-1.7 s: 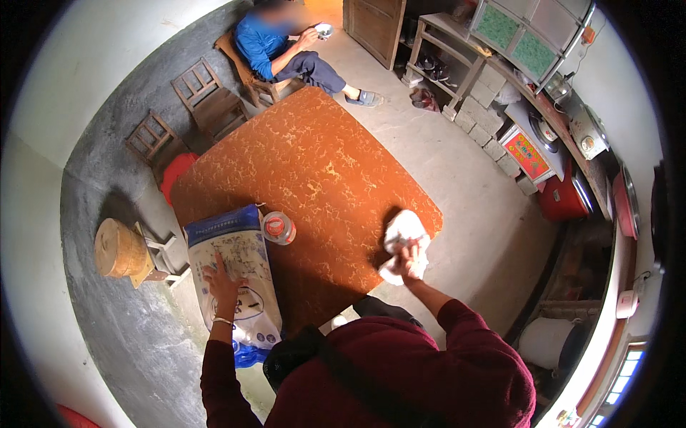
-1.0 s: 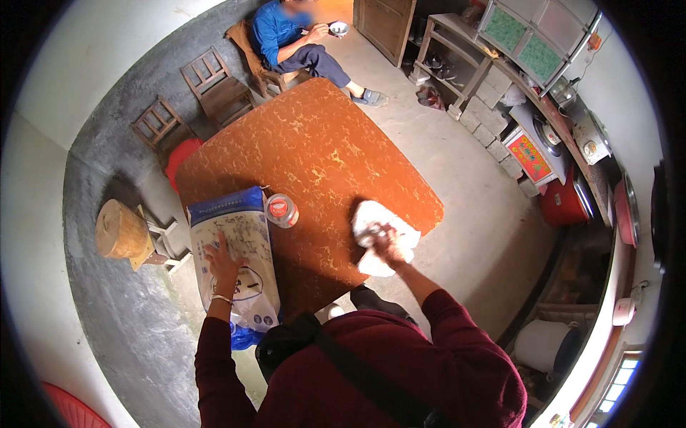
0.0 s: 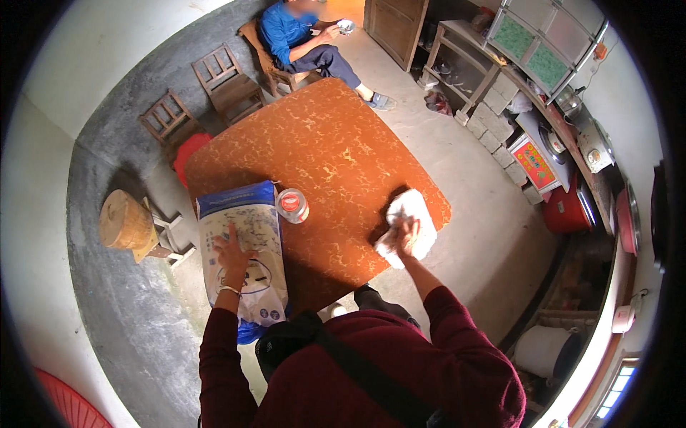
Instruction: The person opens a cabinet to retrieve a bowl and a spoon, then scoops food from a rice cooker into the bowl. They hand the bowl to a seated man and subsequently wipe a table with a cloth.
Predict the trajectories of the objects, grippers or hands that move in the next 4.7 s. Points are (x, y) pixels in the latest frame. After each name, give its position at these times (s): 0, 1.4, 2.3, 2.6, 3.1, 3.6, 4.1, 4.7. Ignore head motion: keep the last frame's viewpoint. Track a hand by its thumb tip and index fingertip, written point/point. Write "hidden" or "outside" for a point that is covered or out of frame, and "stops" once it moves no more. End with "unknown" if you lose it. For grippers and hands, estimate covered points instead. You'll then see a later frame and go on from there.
white wiping cloth: (407, 227) (333, 272) (340, 269) (395, 231) (325, 280) (414, 223) (378, 242) (421, 219)
right hand: (398, 226)/(397, 219) (334, 291)/(321, 285) (338, 287)/(327, 277) (381, 246)/(384, 226) (321, 301)/(308, 295) (404, 226)/(408, 213) (368, 252)/(364, 237) (414, 217)/(416, 206)

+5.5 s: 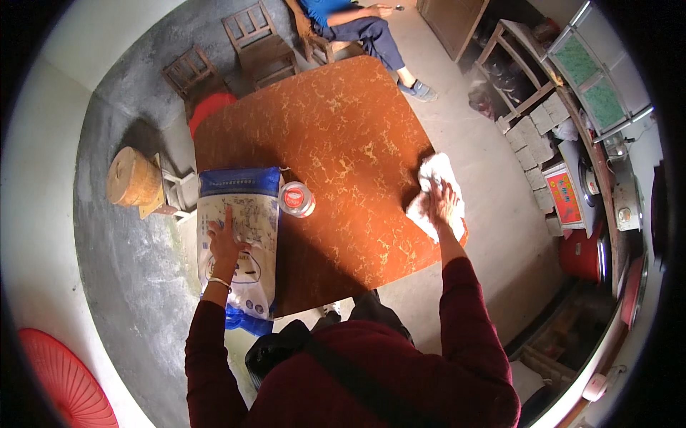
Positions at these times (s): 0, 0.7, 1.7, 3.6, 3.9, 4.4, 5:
white wiping cloth: (437, 197) (385, 259) (416, 196) (351, 271) (416, 251) (377, 221) (414, 241)
right hand: (430, 194)/(433, 180) (374, 265)/(373, 253) (411, 190)/(410, 175) (343, 285)/(334, 274) (405, 260)/(404, 247) (363, 223)/(364, 207) (404, 247)/(403, 233)

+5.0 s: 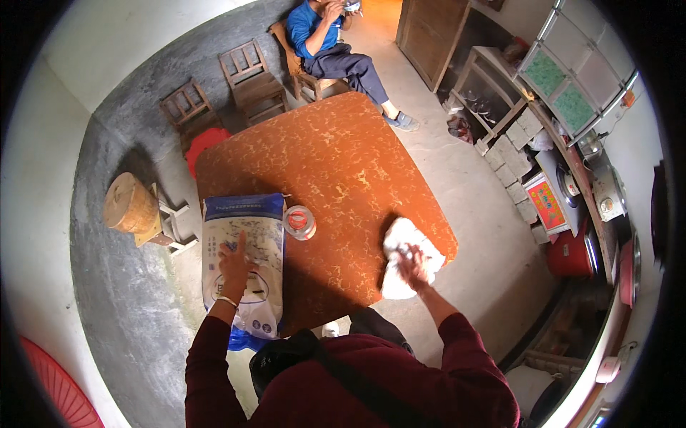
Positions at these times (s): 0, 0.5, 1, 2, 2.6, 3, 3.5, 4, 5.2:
white wiping cloth: (408, 257) (350, 262) (407, 259) (425, 241) (342, 279) (348, 276) hidden hidden hidden
left hand: (256, 269)/(241, 231) (255, 268)/(241, 230) (247, 267)/(237, 230) (250, 266)/(238, 227) (253, 265)/(241, 226) (283, 224)/(281, 199) (506, 227)/(501, 228) (562, 204)/(559, 205) (585, 172)/(585, 169)
right hand: (399, 264)/(397, 251) (337, 273)/(336, 254) (394, 261)/(395, 248) (411, 236)/(414, 228) (332, 288)/(329, 270) (418, 294)/(423, 277) (497, 294)/(497, 291) (530, 296)/(528, 299) (565, 258)/(562, 260)

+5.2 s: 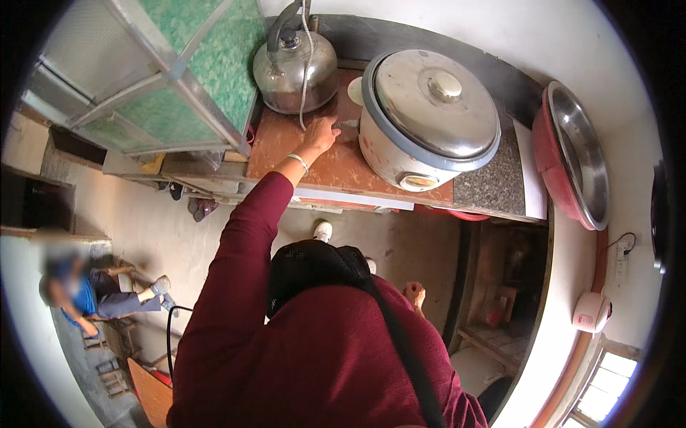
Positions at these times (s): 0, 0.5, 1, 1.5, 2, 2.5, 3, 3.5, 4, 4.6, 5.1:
gray power cord with plug: (302, 120) (304, 123) (309, 119) (315, 114) (317, 119) (319, 115) (325, 88) outside outside outside outside
left hand: (338, 130)/(335, 120) (342, 133)/(337, 135) (337, 135)/(338, 135) (334, 133)/(335, 134) (331, 136)/(333, 136) (334, 131)/(332, 131) (310, 97)/(308, 102) outside outside outside (298, 67)/(300, 73)
right hand: (408, 283)/(405, 287) (389, 271)/(389, 276) (395, 271)/(395, 275) (395, 271)/(394, 275) (396, 277)/(396, 281) (399, 279)/(400, 282) (393, 267)/(394, 269) (389, 268)/(389, 271) (382, 283)/(381, 286) (381, 280)/(378, 285) (398, 261)/(397, 264)

